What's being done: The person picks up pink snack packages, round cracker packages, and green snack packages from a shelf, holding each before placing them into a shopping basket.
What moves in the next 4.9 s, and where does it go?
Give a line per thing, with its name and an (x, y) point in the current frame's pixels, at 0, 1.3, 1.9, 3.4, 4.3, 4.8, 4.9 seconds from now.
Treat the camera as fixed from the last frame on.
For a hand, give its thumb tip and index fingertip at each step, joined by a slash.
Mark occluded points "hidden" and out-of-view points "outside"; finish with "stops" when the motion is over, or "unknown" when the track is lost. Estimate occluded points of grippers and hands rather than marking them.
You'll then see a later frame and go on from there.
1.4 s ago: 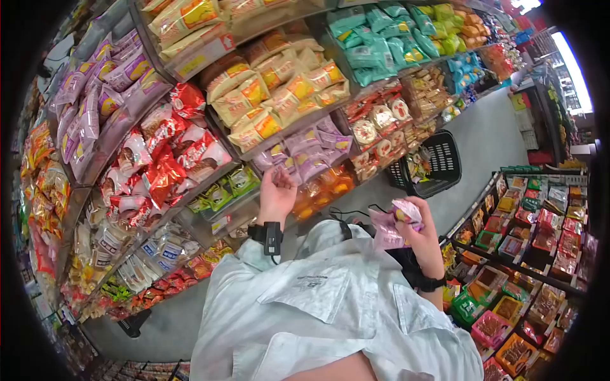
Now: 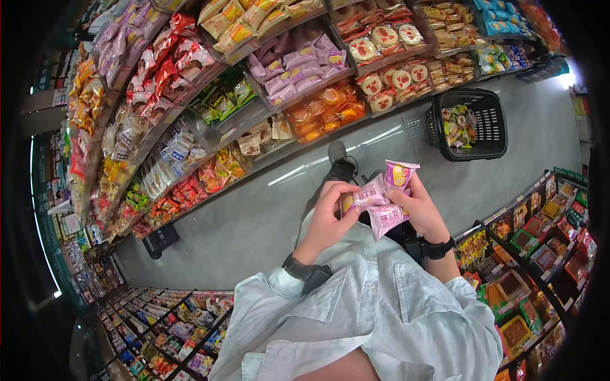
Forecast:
pink snack package: (365, 197) (263, 69) (270, 64) (274, 81) stops
pink snack package: (398, 177) (327, 68) (327, 18) (273, 96) (282, 85) stops
pink snack package: (386, 219) (324, 112) (339, 52) (317, 163) (450, 149) (421, 123) (407, 118)
left hand: (358, 211)/(358, 188) (272, 75)/(261, 71) (283, 69)/(265, 57) (266, 100)/(263, 100) (284, 96)/(277, 100) (289, 95)/(284, 93) (288, 96)/(283, 93)
right hand: (388, 191)/(389, 171) (317, 79)/(322, 70) (327, 24)/(325, 20) (313, 135)/(316, 119) (457, 125)/(452, 112) (429, 99)/(425, 90) (413, 95)/(409, 86)

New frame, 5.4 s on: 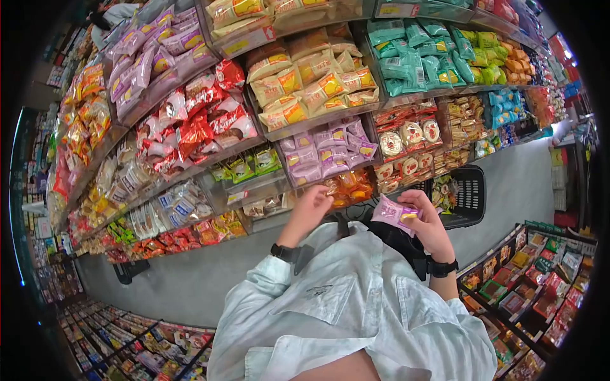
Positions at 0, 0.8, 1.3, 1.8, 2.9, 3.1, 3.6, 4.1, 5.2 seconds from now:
pink snack package: (396, 214) (350, 219) (299, 164) (309, 170) stops
left hand: (330, 200)/(327, 190) (352, 238)/(340, 223) (303, 188)/(298, 169) (322, 195)/(316, 180) (410, 265)/(405, 253) (422, 244)/(416, 237) (434, 236)/(424, 230) (435, 237)/(431, 231) (439, 234)/(435, 231)
right hand: (404, 222)/(402, 197) (423, 229)/(418, 217) (443, 237)/(443, 226) (446, 286)/(447, 277) (478, 315)/(479, 310) (495, 292)/(495, 289) (500, 231)/(498, 230) (445, 199)/(445, 195) (444, 183)/(449, 179)

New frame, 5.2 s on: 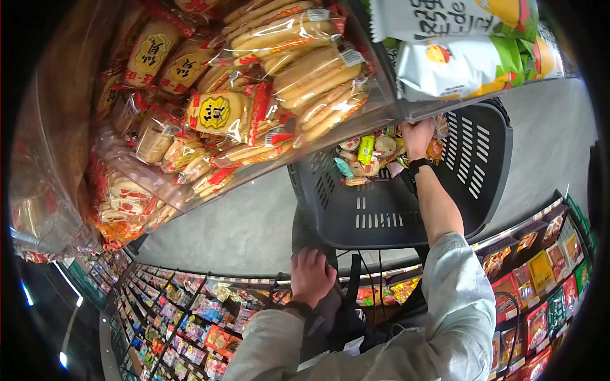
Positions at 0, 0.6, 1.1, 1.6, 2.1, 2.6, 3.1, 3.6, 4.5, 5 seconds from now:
round cracker package: hidden hidden hidden hidden hidden outside outside outside (161, 372) (95, 324)
round cracker package: hidden hidden (402, 149) (389, 151) (425, 160) outside hidden outside outside hidden
left hand: (329, 267)/(323, 258) (321, 265)/(315, 257) (320, 266)/(315, 257) (318, 267)/(313, 258) (315, 264)/(310, 258) (254, 340)/(254, 309) outside outside outside/(152, 371) (106, 348)/(93, 324)
right hand: (402, 118)/(417, 110) (374, 112)/(383, 102) (402, 146)/(408, 142) (387, 148)/(395, 141) (422, 167)/(429, 155) unknown

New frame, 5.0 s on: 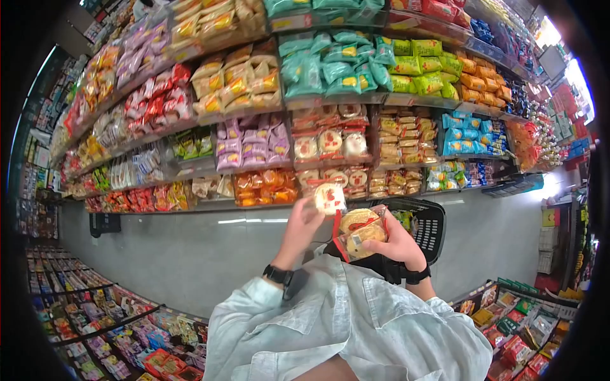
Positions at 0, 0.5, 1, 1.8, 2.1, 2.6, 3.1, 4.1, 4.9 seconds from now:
round cracker package: (329, 198) (360, 139) stops
round cracker package: (360, 225) (418, 158) (371, 153) (292, 201) (300, 196) (305, 151) (305, 142) stops
round cracker package: hidden hidden hidden (317, 222) (331, 220) (391, 183) (412, 180) (332, 196) (307, 161)
round cracker package: (363, 238) (415, 180) (380, 175) (324, 225) (337, 223) (394, 189) (413, 184) (344, 199) (362, 166)
left hand: (321, 215)/(312, 199) (362, 148)/(349, 135) (350, 156)/(353, 149) (282, 212)/(284, 200) (288, 205)/(289, 196) (309, 160)/(310, 160) (314, 150)/(314, 157) (309, 189)/(317, 182) (311, 165)/(297, 154)
right hand: (362, 244)/(365, 215) (422, 174)/(421, 152) (379, 168)/(379, 148) (304, 219)/(313, 204) (321, 217)/(327, 204) (395, 178)/(396, 169) (421, 173)/(418, 165) (334, 194)/(337, 181) (361, 157)/(361, 150)

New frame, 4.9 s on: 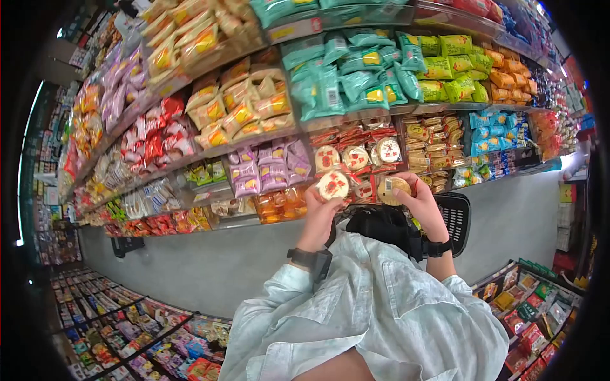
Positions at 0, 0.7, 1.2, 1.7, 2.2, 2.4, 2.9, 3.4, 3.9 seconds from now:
round cracker package: (333, 186) (354, 154) stops
round cracker package: (394, 190) (425, 154) (407, 160) (379, 144) (381, 152) (385, 151) stops
left hand: (339, 196)/(322, 182) (363, 164)/(355, 163) (390, 147)/(396, 150) (384, 157)/(381, 153) (399, 181)/(402, 169) (380, 192)/(382, 182) (292, 231)/(296, 230) (289, 261)/(291, 262) (336, 263)/(336, 263)
right hand: (395, 190)/(393, 179) (437, 151)/(433, 140) (424, 160)/(421, 144) (411, 150)/(405, 138) (400, 152)/(396, 140) (406, 162)/(403, 154) (409, 258)/(408, 257) (396, 328)/(393, 325) (420, 321)/(420, 319)

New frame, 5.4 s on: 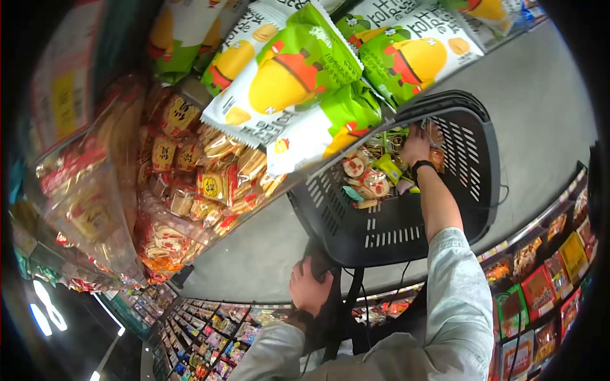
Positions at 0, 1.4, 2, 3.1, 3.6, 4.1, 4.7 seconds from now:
green snack package: (388, 169) (406, 176) (388, 241) outside outside outside (157, 354)
bunch of green snack packages: hidden (402, 183) (390, 262) outside outside outside (190, 365)
left hand: (327, 272)/(309, 256) (332, 276)/(317, 261) (314, 272)/(298, 255) outside outside outside/(203, 375) (191, 371)/(188, 357)
right hand: (402, 145)/(411, 127) (405, 179)/(412, 179) (403, 261)/(414, 254) outside outside outside (158, 354)/(153, 344)

